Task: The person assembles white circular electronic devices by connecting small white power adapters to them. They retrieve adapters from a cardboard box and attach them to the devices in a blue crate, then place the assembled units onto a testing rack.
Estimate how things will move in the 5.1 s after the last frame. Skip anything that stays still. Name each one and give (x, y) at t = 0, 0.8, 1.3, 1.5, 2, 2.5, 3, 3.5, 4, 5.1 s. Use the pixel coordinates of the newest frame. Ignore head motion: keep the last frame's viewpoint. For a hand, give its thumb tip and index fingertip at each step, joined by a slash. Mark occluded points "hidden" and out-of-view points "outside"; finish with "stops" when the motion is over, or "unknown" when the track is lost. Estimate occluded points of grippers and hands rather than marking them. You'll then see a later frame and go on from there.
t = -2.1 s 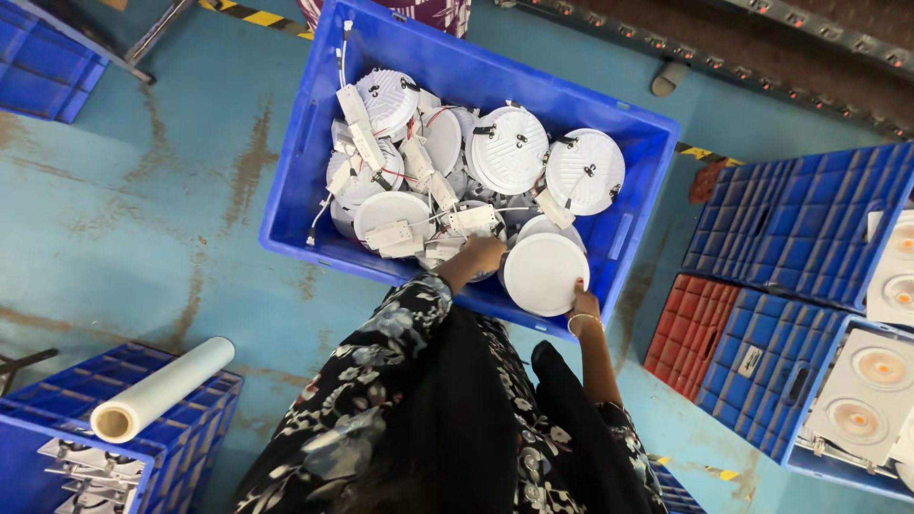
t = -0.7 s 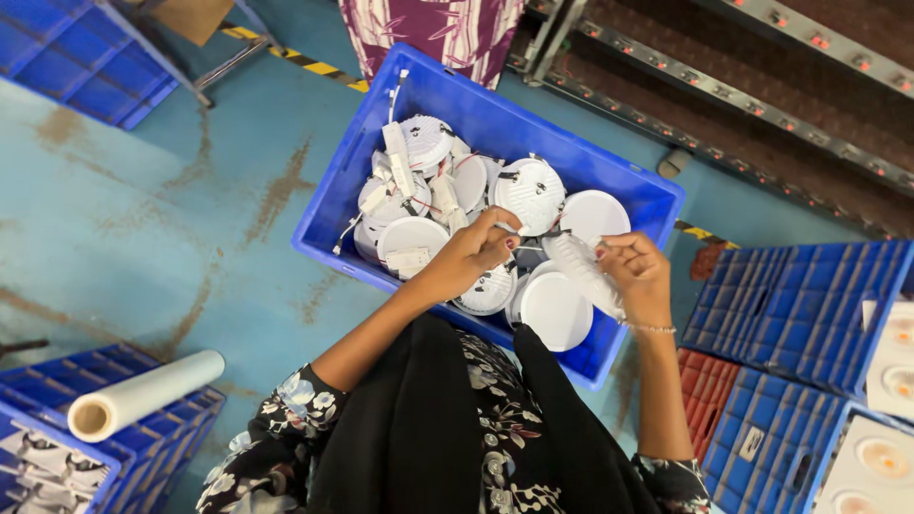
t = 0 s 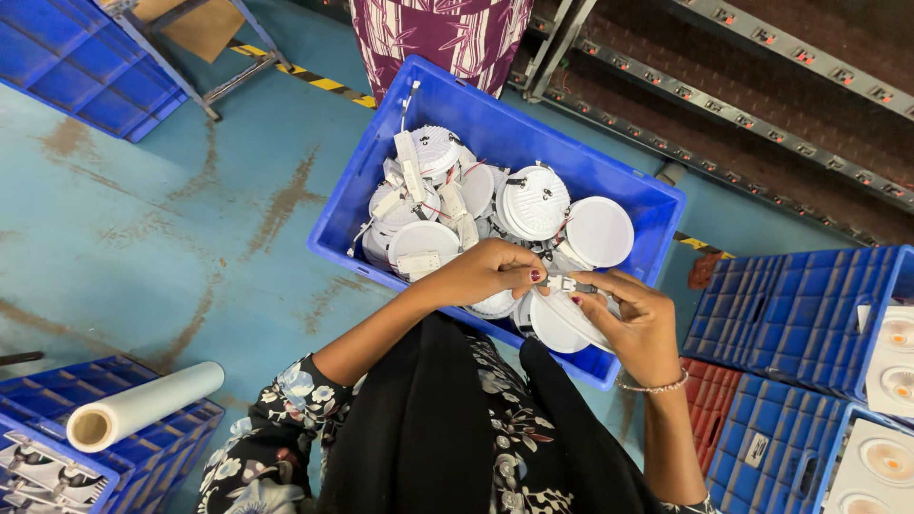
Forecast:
white round LED light: (583, 311) (573, 315) (571, 317) (571, 318) (570, 315) (553, 325) (574, 307) (561, 310) (565, 317) (565, 317)
left hand: (537, 280)/(544, 290) (532, 288)/(537, 301) (535, 292)/(537, 307) (535, 293)/(538, 307) (530, 294)/(535, 305) (526, 294)/(535, 297) (573, 240)/(576, 218) (438, 253)/(441, 248) (496, 303)/(493, 300) (418, 212)/(422, 203)
right hand: (580, 302)/(577, 277) (572, 310)/(569, 285) (571, 313)/(567, 289) (573, 314)/(567, 290) (569, 313)/(563, 289) (560, 313)/(559, 299) (594, 280)/(591, 275) (578, 301)/(582, 297) (564, 313)/(589, 320) (538, 177)/(530, 169)

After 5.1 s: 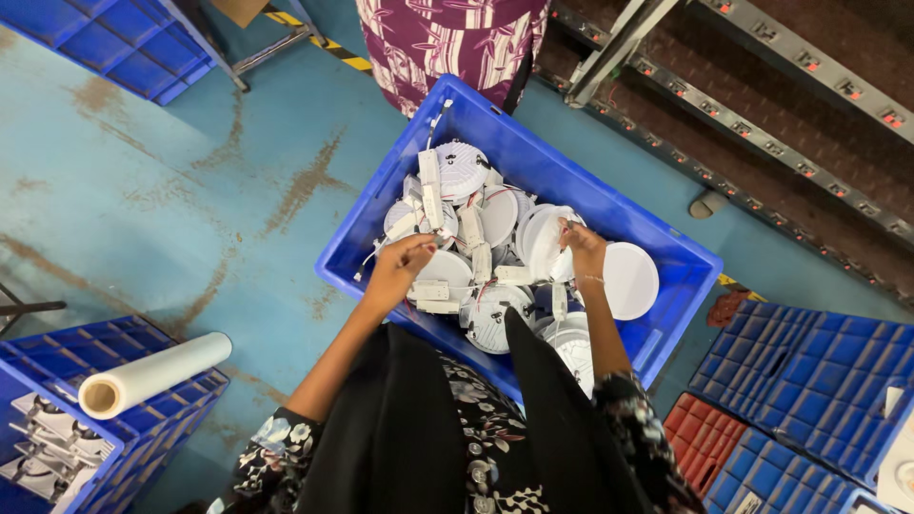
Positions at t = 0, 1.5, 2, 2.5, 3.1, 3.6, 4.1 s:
white round LED light: (550, 246) (562, 413) (558, 420) (545, 400) (603, 334) (595, 322) (618, 282)
white power adapter with wires: hidden hidden hidden hidden (595, 262) (660, 283) (676, 276)
left hand: (431, 253)/(436, 243) (519, 384)/(527, 375) (521, 405)/(521, 391) (518, 393)/(531, 381) (461, 305)/(464, 282) (528, 306)/(523, 308) (588, 308)/(574, 267)
right hand: (564, 225)/(557, 215) (561, 412)/(561, 384) (554, 419)/(555, 394) (543, 393)/(539, 373) (621, 308)/(614, 309) (662, 291)/(661, 319) (641, 289)/(650, 271)

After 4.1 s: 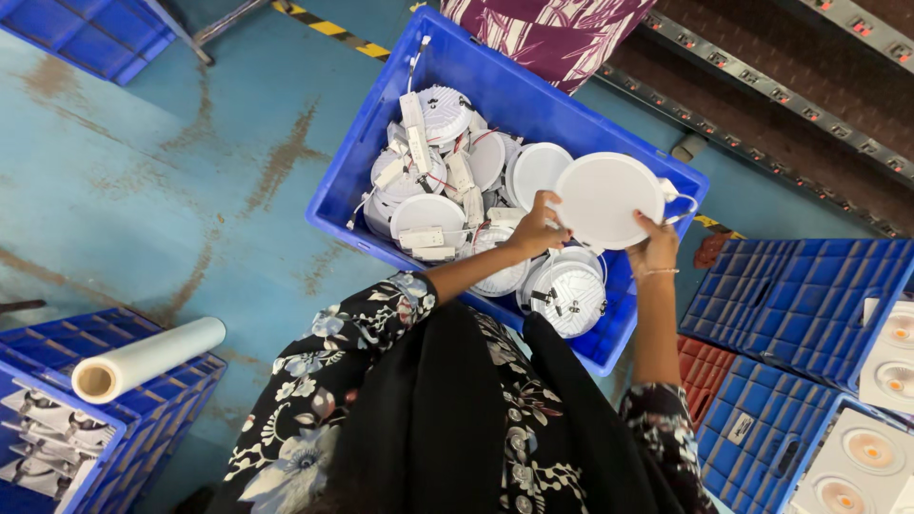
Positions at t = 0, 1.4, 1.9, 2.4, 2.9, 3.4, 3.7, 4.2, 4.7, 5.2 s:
white round LED light: (540, 174) (540, 174) (540, 174) (540, 174) (547, 177) (509, 169) (501, 197) (536, 204) (574, 257) (574, 241)
white power adapter with wires: (665, 190) (645, 193) stops
white power adapter with wires: (504, 217) (504, 217) (505, 206) (412, 212) (327, 215) (420, 227) (429, 236) (434, 252) (436, 260) (441, 269)
left hand: (583, 225)/(566, 188) (397, 226)/(405, 217) (407, 214)/(417, 213) (399, 167)/(416, 159) (294, 174)/(321, 183) (436, 147)/(456, 174) (460, 171)/(469, 169) (479, 181)/(471, 173) (514, 215)/(508, 185) (522, 232)/(514, 239)
right hand: (634, 199)/(640, 183) (481, 231)/(464, 218) (510, 195)/(499, 191) (481, 217)/(467, 214) (539, 169)/(526, 176) (525, 204)/(538, 184) (559, 231)/(552, 201) (616, 181)/(601, 167) (598, 226)/(603, 218) (578, 241)/(572, 228)

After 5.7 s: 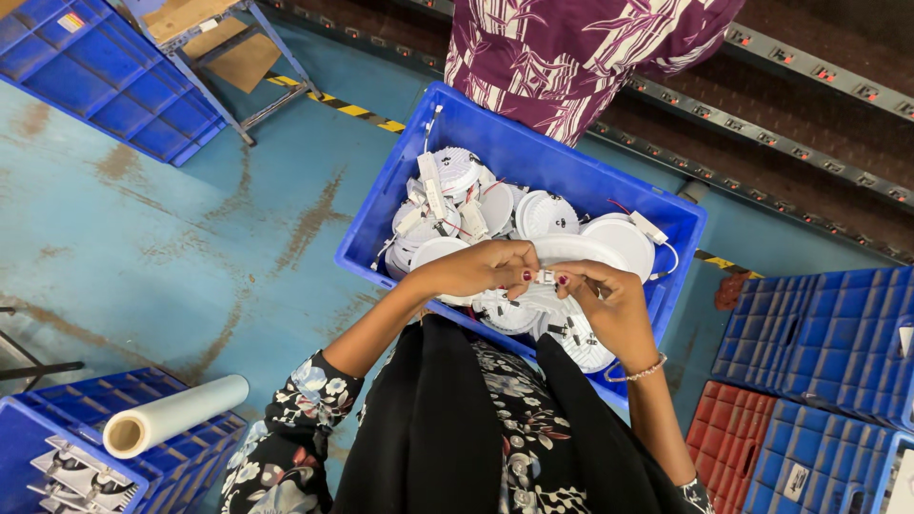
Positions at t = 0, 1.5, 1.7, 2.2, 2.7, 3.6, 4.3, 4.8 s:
white round LED light: (564, 271) (543, 292) (545, 292) (555, 298) (545, 303) (559, 274) (606, 237) (588, 185)
white power adapter with wires: (457, 298) (466, 305) (467, 304) (467, 314) (482, 289) (508, 248) (623, 201) (585, 199)
left hand: (526, 279)/(532, 280) (523, 289)/(536, 294) (523, 289)/(533, 297) (522, 295)/(535, 303) (511, 302)/(523, 303) (498, 228)/(496, 212) (366, 261)/(364, 254) (467, 265)/(461, 260)
right hand: (562, 279)/(552, 268) (560, 287)/(548, 281) (559, 288)/(547, 283) (558, 296)/(545, 291) (550, 305)/(544, 301) (607, 252)/(596, 248) (654, 213)/(655, 219) (508, 262)/(515, 245)

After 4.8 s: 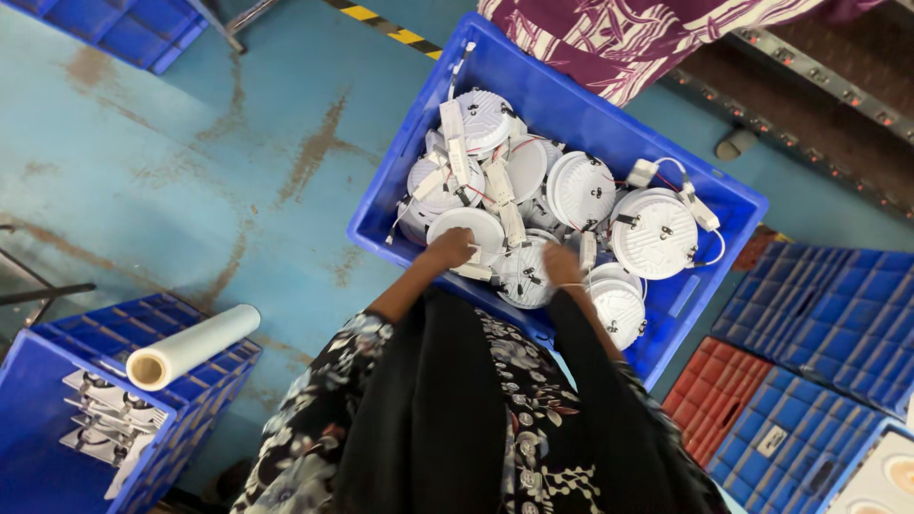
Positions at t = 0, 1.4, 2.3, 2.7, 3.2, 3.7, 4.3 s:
white round LED light: (526, 273) (536, 263) (565, 285) (588, 299) (584, 320) (588, 323) (577, 324)
white power adapter with wires: hidden hidden (494, 292) (494, 303) (498, 321) (499, 323) hidden
left hand: (491, 246)/(485, 237) (468, 192)/(465, 170) (526, 254)/(535, 250) (533, 260)/(546, 248) (539, 285)/(521, 299) (536, 296)/(519, 308) (536, 290)/(523, 300)
right hand: (535, 243)/(545, 224) (507, 245)/(514, 233) (584, 254)/(577, 242) (600, 266)/(592, 266) (589, 290)/(580, 288) (589, 300)/(578, 296) (577, 293)/(573, 306)

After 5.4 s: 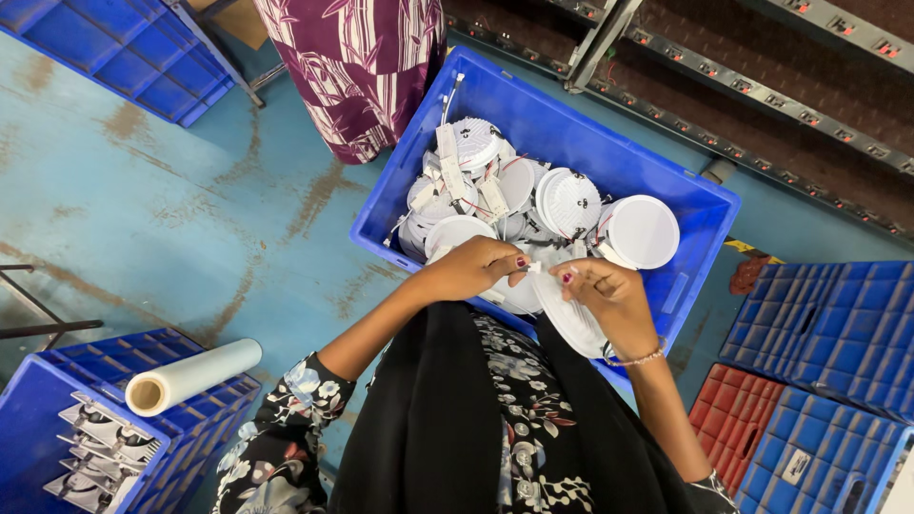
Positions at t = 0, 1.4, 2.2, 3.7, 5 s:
white round LED light: (574, 311) (565, 329) (551, 325) (680, 218) (636, 246)
white power adapter with wires: (491, 296) hidden hidden (700, 168) (667, 203)
left hand: (519, 262)/(507, 281) (527, 288)/(516, 300) (518, 297)/(520, 295) (395, 228)/(397, 218) (345, 294)/(348, 286)
right hand: (569, 277)/(556, 272) (566, 291)/(556, 297) (554, 293)/(547, 296) (715, 208)/(742, 197) (677, 235)/(692, 239)

